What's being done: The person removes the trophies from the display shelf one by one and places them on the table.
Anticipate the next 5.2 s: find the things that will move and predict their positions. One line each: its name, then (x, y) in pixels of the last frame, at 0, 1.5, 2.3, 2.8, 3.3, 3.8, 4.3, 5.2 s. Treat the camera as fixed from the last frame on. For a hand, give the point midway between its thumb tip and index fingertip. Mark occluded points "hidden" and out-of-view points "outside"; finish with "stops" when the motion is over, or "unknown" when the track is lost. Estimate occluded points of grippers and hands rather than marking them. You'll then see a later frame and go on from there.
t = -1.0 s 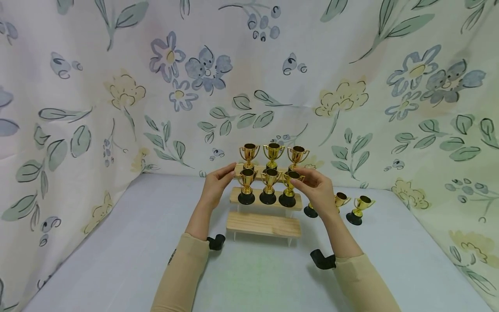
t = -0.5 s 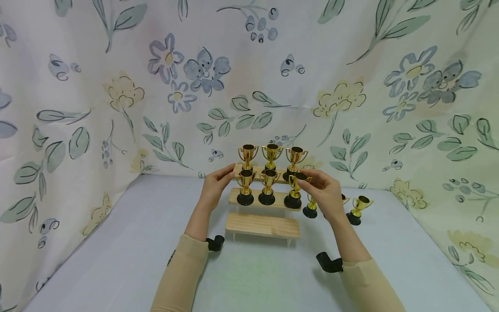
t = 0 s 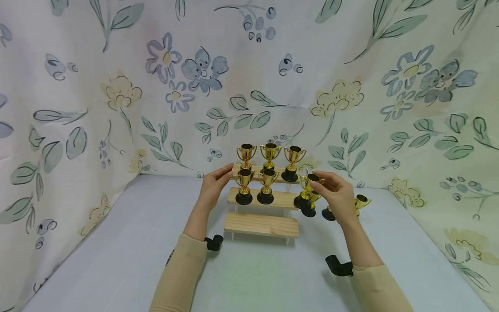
small gold trophy with black base: (306, 191) (317, 211) (314, 218) stops
right hand: (312, 179) (320, 198) (316, 205) (316, 206) (316, 207) (317, 207) (317, 203) (314, 189)

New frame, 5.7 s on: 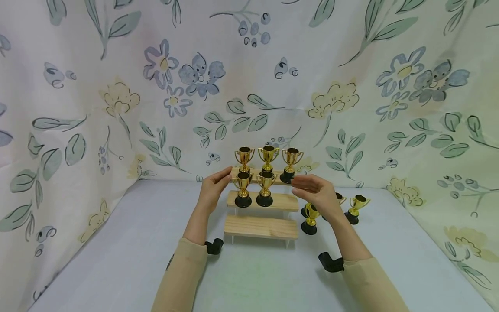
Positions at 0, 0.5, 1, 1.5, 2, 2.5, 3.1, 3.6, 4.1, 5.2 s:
small gold trophy with black base: (265, 189) (265, 189) (265, 189) (265, 189) (265, 189) (266, 189) (275, 191) (285, 191) (296, 191) (319, 189)
right hand: (294, 185) (281, 178) (270, 175) (267, 175) (266, 176) (267, 176) (277, 177) (288, 177) (300, 177) (326, 175)

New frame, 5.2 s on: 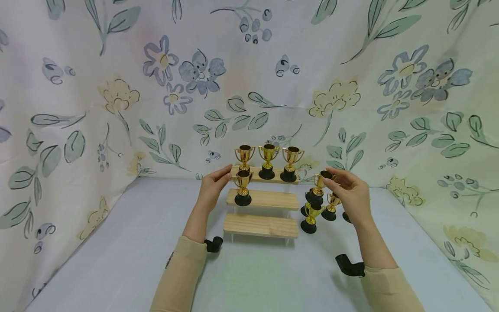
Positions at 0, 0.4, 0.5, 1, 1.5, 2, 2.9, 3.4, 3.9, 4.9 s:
small gold trophy with black base: (319, 188) (326, 186) (328, 186) (337, 190) (340, 198) (338, 206) (336, 217) stops
right hand: (327, 174) (335, 174) (337, 174) (346, 177) (349, 185) (346, 193) (342, 203) stops

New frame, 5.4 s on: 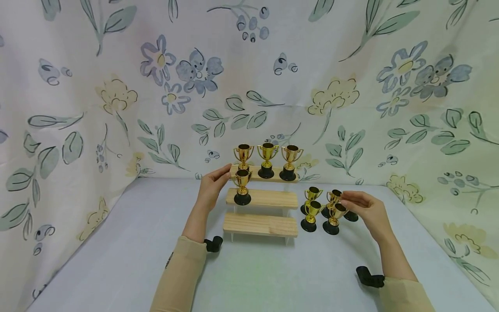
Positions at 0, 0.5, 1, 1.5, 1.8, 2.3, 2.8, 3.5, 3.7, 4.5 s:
right hand: (344, 198) (341, 186) (323, 182) (293, 187) (277, 185) (256, 177) (247, 175) (243, 175) (243, 176) (248, 175)

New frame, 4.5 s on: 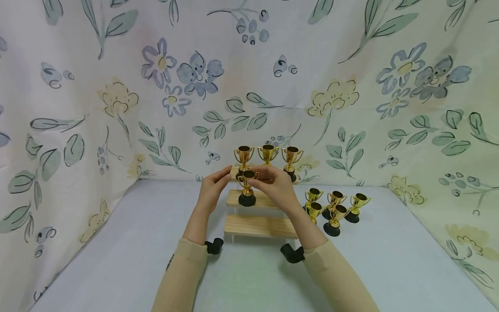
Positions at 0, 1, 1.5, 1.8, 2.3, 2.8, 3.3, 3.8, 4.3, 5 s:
small gold trophy with black base: (248, 188) (272, 190) (288, 191) (301, 190) (320, 190) (340, 190) (353, 192) (363, 195) (369, 199) (364, 212)
right hand: (249, 176) (276, 179) (294, 179) (308, 179) (329, 179) (350, 179) (364, 182) (374, 185) (380, 190) (375, 202)

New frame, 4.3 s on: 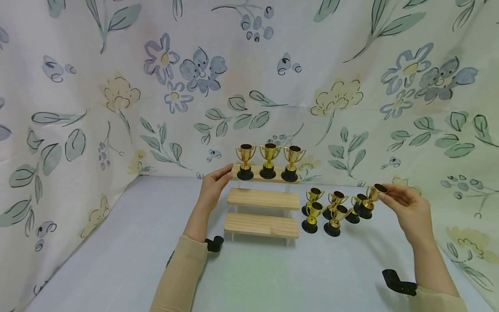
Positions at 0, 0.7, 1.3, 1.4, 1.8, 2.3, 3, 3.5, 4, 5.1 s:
small gold trophy with black base: (370, 200) (366, 213) (361, 219) (361, 219) (361, 223) stops
right hand: (382, 191) (376, 203) (371, 209) (371, 209) (371, 213) (371, 215) (371, 216) (375, 211) (379, 197) (327, 160)

